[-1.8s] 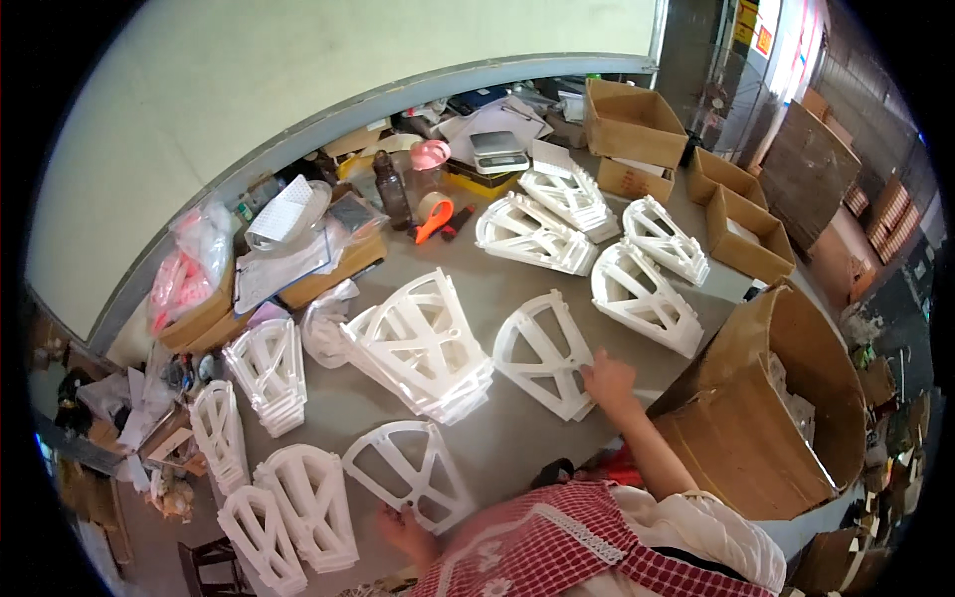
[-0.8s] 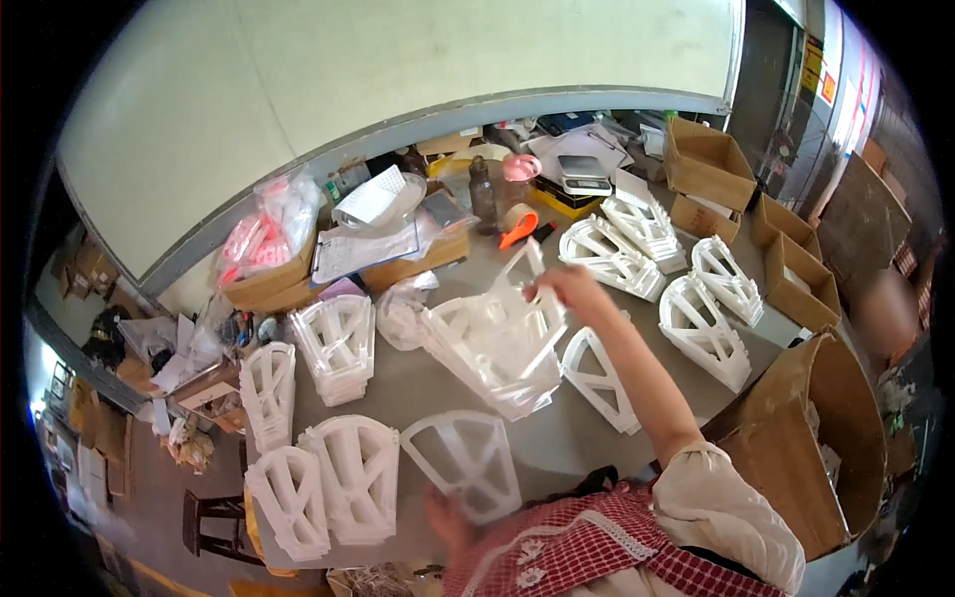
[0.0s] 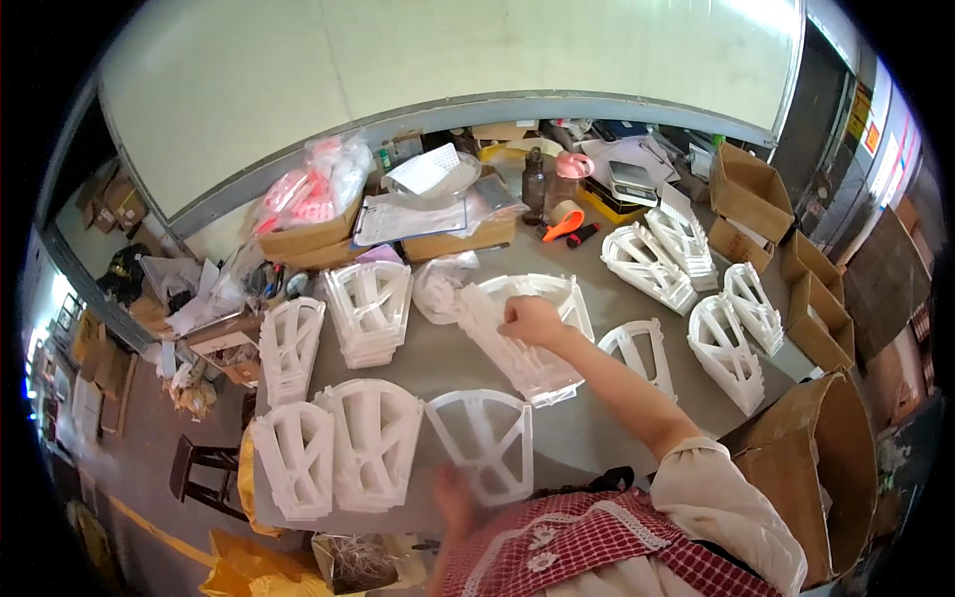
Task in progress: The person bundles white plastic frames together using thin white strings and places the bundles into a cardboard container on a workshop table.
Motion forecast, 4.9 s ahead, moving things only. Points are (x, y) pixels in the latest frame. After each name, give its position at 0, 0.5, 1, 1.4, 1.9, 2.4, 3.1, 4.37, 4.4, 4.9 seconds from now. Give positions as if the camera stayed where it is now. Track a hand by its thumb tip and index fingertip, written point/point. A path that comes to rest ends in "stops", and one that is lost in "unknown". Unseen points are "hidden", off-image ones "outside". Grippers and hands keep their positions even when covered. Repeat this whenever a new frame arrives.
white fan-shaped plastic frame: (525, 321) (499, 408) (499, 452) (482, 456) hidden hidden hidden hidden hidden hidden
white fan-shaped plastic frame: hidden (536, 329) (536, 329) (536, 329) (545, 325) (622, 345) (640, 370) hidden hidden hidden
left hand: (464, 471)/(456, 458) (461, 470)/(458, 463) (462, 495)/(464, 488) (461, 491)/(458, 486) stops
right hand: (503, 331)/(514, 322) (476, 453)/(484, 441) (471, 480)/(479, 471) (460, 483)/(458, 474) (501, 351)/(508, 335) (662, 349)/(661, 341) (606, 354)/(604, 343) (582, 343)/(589, 344) (574, 342)/(582, 343) (588, 327)/(588, 328)

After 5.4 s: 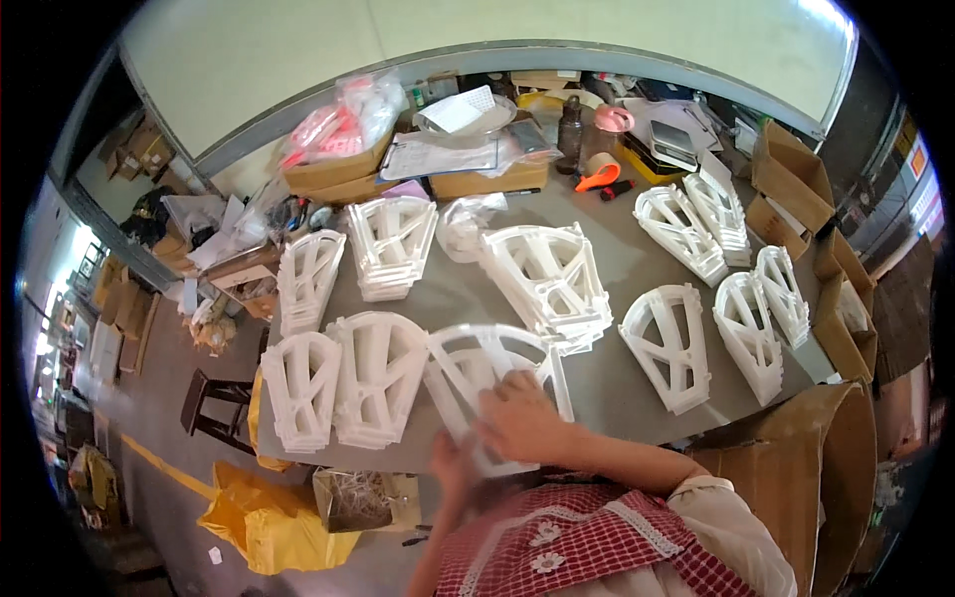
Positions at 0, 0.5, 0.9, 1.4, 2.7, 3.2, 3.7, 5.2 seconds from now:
white fan-shaped plastic frame: (546, 278) (546, 278) (550, 273) (534, 338) hidden hidden hidden hidden
white fan-shaped plastic frame: hidden hidden hidden (551, 273) (642, 280) (661, 337) hidden hidden
right hand: (483, 428)/(493, 407) (462, 448)/(469, 427) (525, 300)/(534, 289) (503, 380)/(517, 371) (680, 298)/(683, 281) (700, 352)/(701, 348) (549, 321)/(552, 308) (597, 283)/(596, 277)

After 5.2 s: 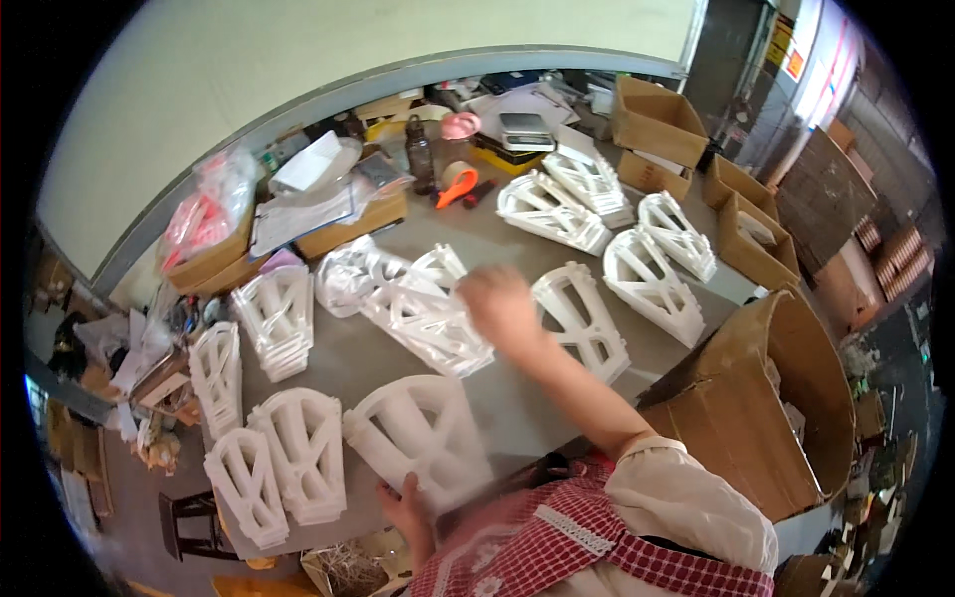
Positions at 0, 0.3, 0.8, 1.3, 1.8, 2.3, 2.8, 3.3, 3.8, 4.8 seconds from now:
white fan-shaped plastic frame: (410, 284) (561, 304) (563, 319) (561, 324) hidden hidden hidden hidden hidden hidden
white fan-shaped plastic frame: hidden hidden (445, 304) (445, 304) (446, 304) (533, 314) (572, 320) hidden hidden hidden
white fan-shaped plastic frame: hidden hidden hidden hidden hidden (438, 304) (438, 304) (437, 293) (424, 411) hidden
right hand: (475, 296)/(472, 291) (587, 296)/(585, 292) (603, 329)/(607, 323) (601, 337)/(604, 335) (495, 303)/(505, 302) (583, 327)/(588, 332) (571, 320)/(568, 303) (471, 293)/(471, 291) (408, 471)/(421, 443) (438, 465)/(427, 456)

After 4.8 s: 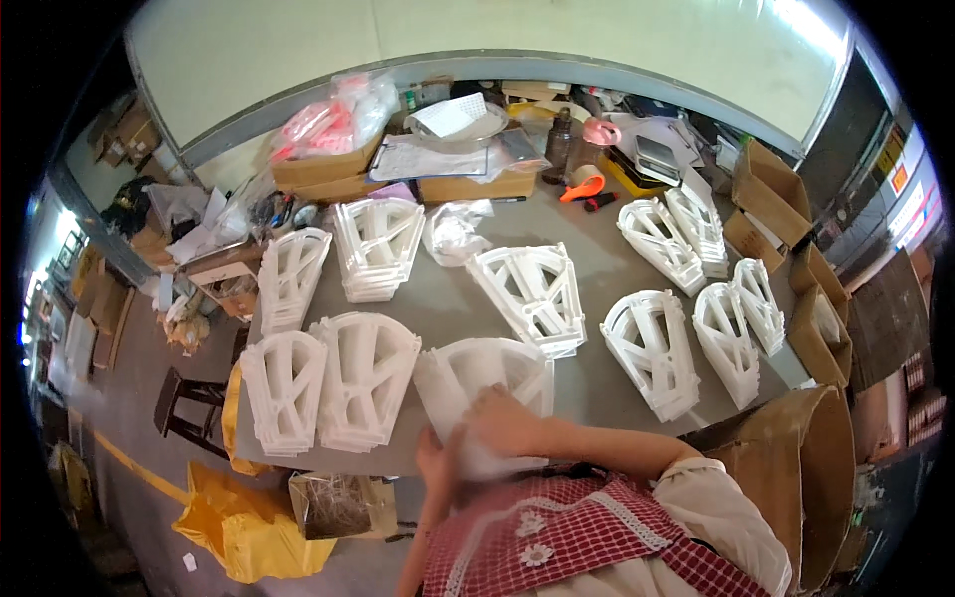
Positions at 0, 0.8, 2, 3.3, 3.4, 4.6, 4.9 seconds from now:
white fan-shaped plastic frame: hidden hidden (591, 261) (664, 341) hidden hidden hidden
white fan-shaped plastic frame: hidden hidden (539, 293) (565, 293) (600, 298) hidden hidden
white fan-shaped plastic frame: hidden hidden hidden hidden (533, 291) (546, 297) (495, 389)
left hand: (461, 428)/(445, 429) (471, 429)/(444, 430) (476, 430)/(436, 426) (464, 430)/(424, 426) (463, 430)/(422, 424) (469, 429)/(432, 427) (467, 428)/(429, 427)
right hand: (487, 433)/(479, 422) (506, 337)/(520, 334) (629, 273)/(632, 275) (612, 317)/(615, 317) (640, 333)/(642, 334) (538, 295)/(543, 304) (465, 397)/(479, 390)

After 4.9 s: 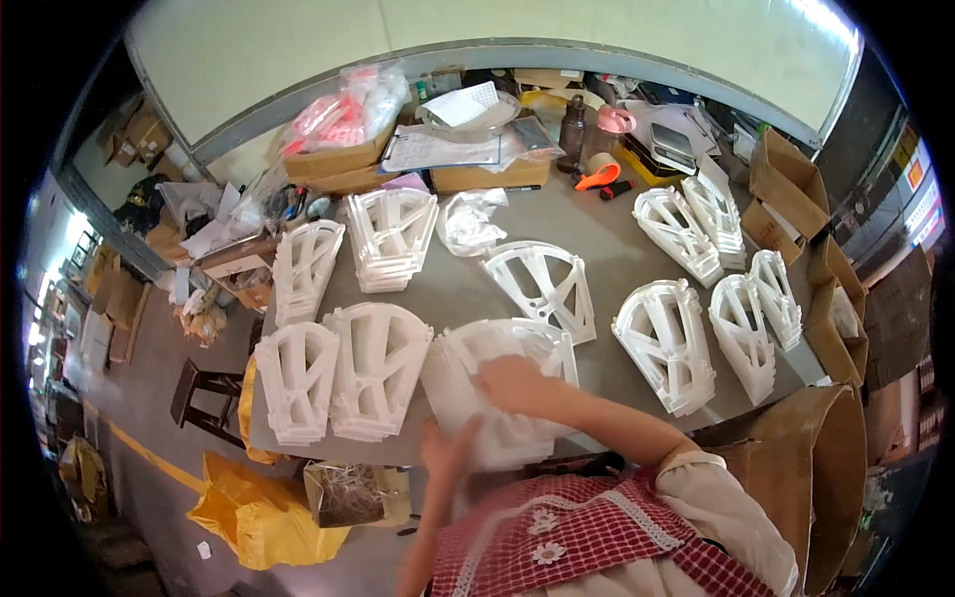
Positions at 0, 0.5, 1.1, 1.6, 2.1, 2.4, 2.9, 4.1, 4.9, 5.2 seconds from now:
crumpled white plastic bag: (470, 221) (470, 221) (470, 221) (470, 221) (470, 221) (470, 221) (470, 221) (470, 221) (482, 220) (514, 250)
stack of white plastic frames: (492, 393) (492, 393) (492, 393) (492, 393) (492, 393) (492, 393) (492, 393) (492, 393) (503, 369) (500, 370)
white fan-shaped plastic frame: (543, 284) (543, 284) (542, 280) (505, 374) (503, 367) (507, 363) hidden hidden hidden hidden
white fan-shaped plastic frame: hidden hidden hidden (550, 280) (550, 280) (550, 280) (551, 274) (658, 334) hidden hidden
right hand: (477, 389)/(491, 381) (498, 330)/(501, 325) (533, 292)/(544, 289) (466, 385)/(485, 376) (460, 374)/(481, 369) (461, 368)/(481, 366) (503, 294)/(517, 290) (687, 341)/(689, 338) (478, 250)/(462, 214) (498, 269)/(492, 246)

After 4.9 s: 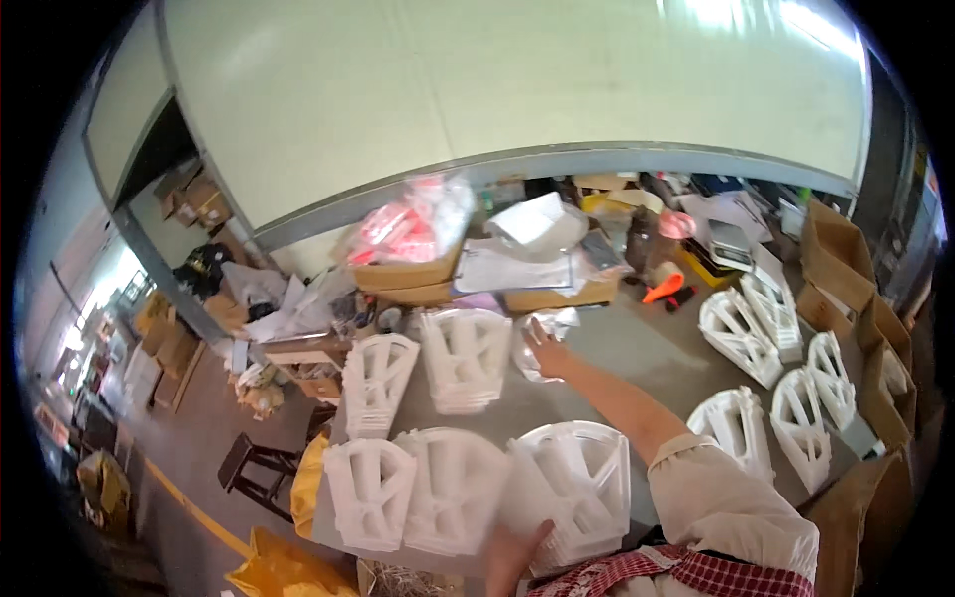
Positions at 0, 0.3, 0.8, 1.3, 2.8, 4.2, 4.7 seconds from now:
crumpled white plastic bag: (545, 342) (577, 370) (735, 421) (790, 445) (592, 452) stops
stack of white plastic frames: (570, 490) (567, 491) (575, 459) (560, 360) (576, 353) stops
stack of white plastic frames: (731, 428) (731, 428) (731, 428) (731, 428) (745, 452) (741, 498) (741, 504)
left hand: (546, 529)/(512, 529) (549, 530)/(513, 538) (561, 489)/(525, 502) (549, 372)/(531, 385) (681, 462)/(677, 461) (687, 473)/(686, 466) (649, 484)/(652, 483)
right hand: (541, 371)/(525, 336) (561, 390)/(555, 366) (769, 422)/(761, 406) (816, 451)/(814, 428) (770, 454)/(787, 425) (749, 530)/(750, 525) (739, 540)/(777, 520)

